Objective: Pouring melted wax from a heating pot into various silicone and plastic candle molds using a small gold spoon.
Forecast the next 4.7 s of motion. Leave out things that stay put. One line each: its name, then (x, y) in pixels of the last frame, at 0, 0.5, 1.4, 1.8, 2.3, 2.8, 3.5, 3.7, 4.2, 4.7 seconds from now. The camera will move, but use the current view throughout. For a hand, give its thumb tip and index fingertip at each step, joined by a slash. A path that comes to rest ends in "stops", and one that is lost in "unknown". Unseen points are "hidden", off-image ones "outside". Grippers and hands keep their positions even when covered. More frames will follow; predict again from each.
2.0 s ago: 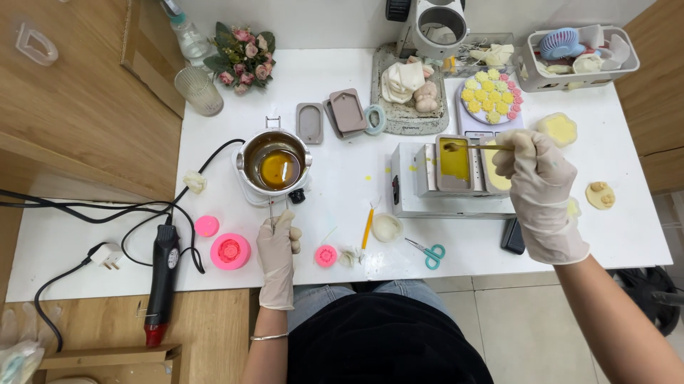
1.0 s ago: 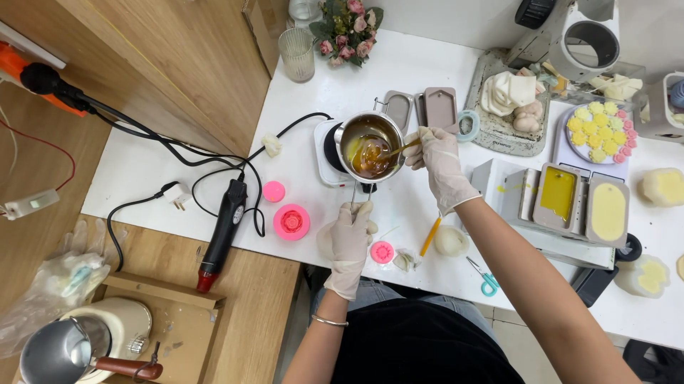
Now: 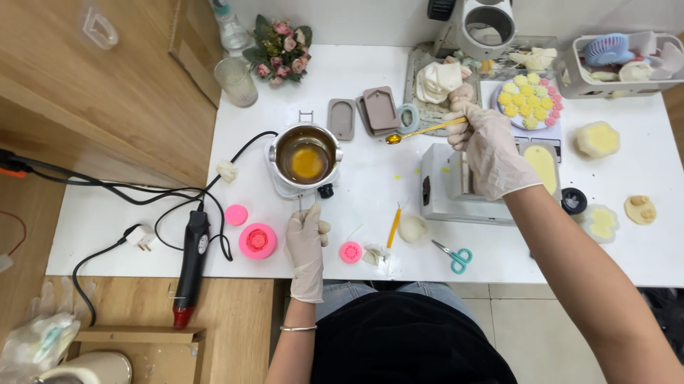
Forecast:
small gold spoon: (427, 129) (520, 152) (527, 170) (537, 166) (345, 149) (333, 152) (403, 134) (453, 139) (523, 170) (533, 175)
right hand: (462, 102)/(457, 112) (571, 133)/(561, 143) (569, 145)/(547, 159) (586, 137)/(563, 154) (372, 122)/(359, 136) (353, 126)/(345, 139) (440, 106)/(430, 121) (496, 115)/(485, 127) (572, 151)/(556, 160) (581, 149)/(561, 162)

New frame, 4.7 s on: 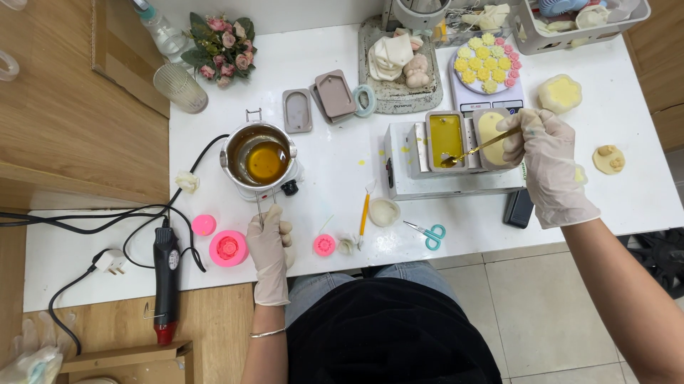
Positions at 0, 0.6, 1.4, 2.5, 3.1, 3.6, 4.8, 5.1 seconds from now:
small gold spoon: (482, 146) (475, 139) (282, 144) (412, 117) (483, 143) (480, 137) (325, 129) (287, 144)
right hand: (525, 112)/(508, 128) (508, 104)/(492, 121) (298, 113)/(291, 128) (455, 81)/(441, 100) (530, 112)/(513, 126) (526, 98)/(509, 117) (356, 95)/(344, 111) (300, 111)/(295, 127)

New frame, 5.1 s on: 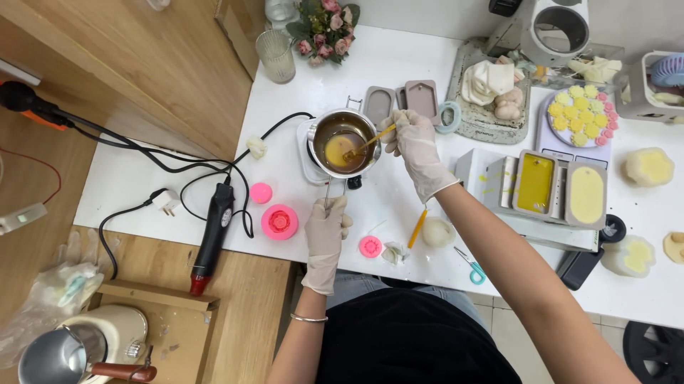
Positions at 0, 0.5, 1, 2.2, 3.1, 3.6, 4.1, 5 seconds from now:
small gold spoon: (373, 140) (374, 141) (440, 137) (597, 192) (472, 145) (366, 142) (367, 145) (530, 145)
right hand: (397, 111)/(386, 125) (403, 115)/(392, 129) (482, 108)/(469, 122) (658, 161)/(629, 177) (523, 109)/(498, 125) (389, 115)/(380, 128) (393, 120)/(383, 132) (592, 128)/(567, 140)

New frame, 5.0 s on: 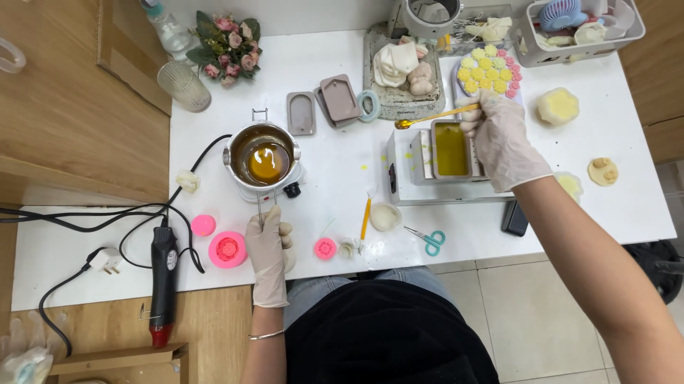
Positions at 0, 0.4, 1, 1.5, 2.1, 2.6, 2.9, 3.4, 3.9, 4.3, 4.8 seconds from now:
small gold spoon: (438, 115) (485, 123) (477, 116) (478, 107) (291, 152) (297, 157) (304, 146) (402, 109) (493, 121) (495, 124) (490, 119)
right hand: (485, 87)/(467, 104) (535, 100)/(518, 112) (526, 85)/(509, 101) (539, 70)/(514, 91) (305, 125)/(299, 137) (318, 130)/(309, 146) (333, 117)/(324, 133) (439, 88)/(431, 100) (544, 102)/(525, 116) (545, 103)/(527, 116) (534, 89)/(519, 105)

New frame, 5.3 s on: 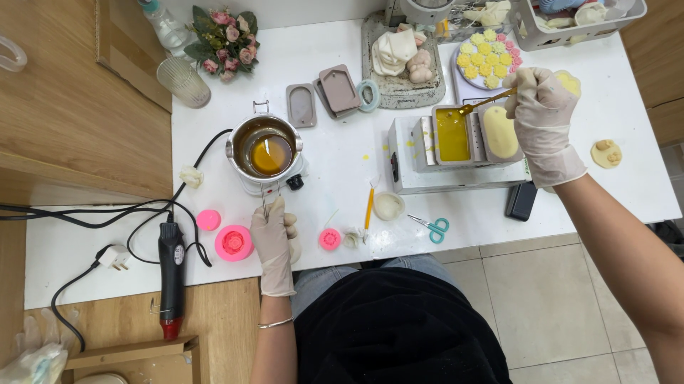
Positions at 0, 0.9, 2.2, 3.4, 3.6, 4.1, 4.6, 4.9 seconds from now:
small gold spoon: (489, 100) (289, 137) (413, 92) (492, 95) (488, 95) (478, 98) (303, 144) (289, 150)
right hand: (523, 71)/(512, 83) (299, 110)/(294, 124) (458, 59)/(449, 76) (538, 55)/(520, 76) (522, 59)/(511, 76) (491, 85)/(487, 88) (334, 125)/(324, 129) (313, 130)/(302, 137)

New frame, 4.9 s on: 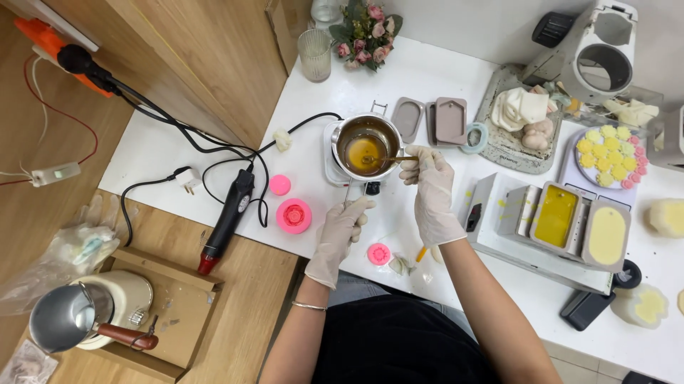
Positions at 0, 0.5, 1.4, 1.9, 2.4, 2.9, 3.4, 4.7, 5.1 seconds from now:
small gold spoon: (392, 159) (395, 164) (490, 169) (592, 212) (609, 222) (614, 217) (620, 217) (399, 163) (394, 167)
right hand: (424, 150)/(410, 152) (422, 155)/(409, 157) (538, 175)/(523, 173) (650, 231)/(630, 224) (667, 245)/(650, 234) (673, 245)/(653, 234) (681, 238)/(660, 234) (424, 161)/(413, 161) (424, 162)/(411, 164)

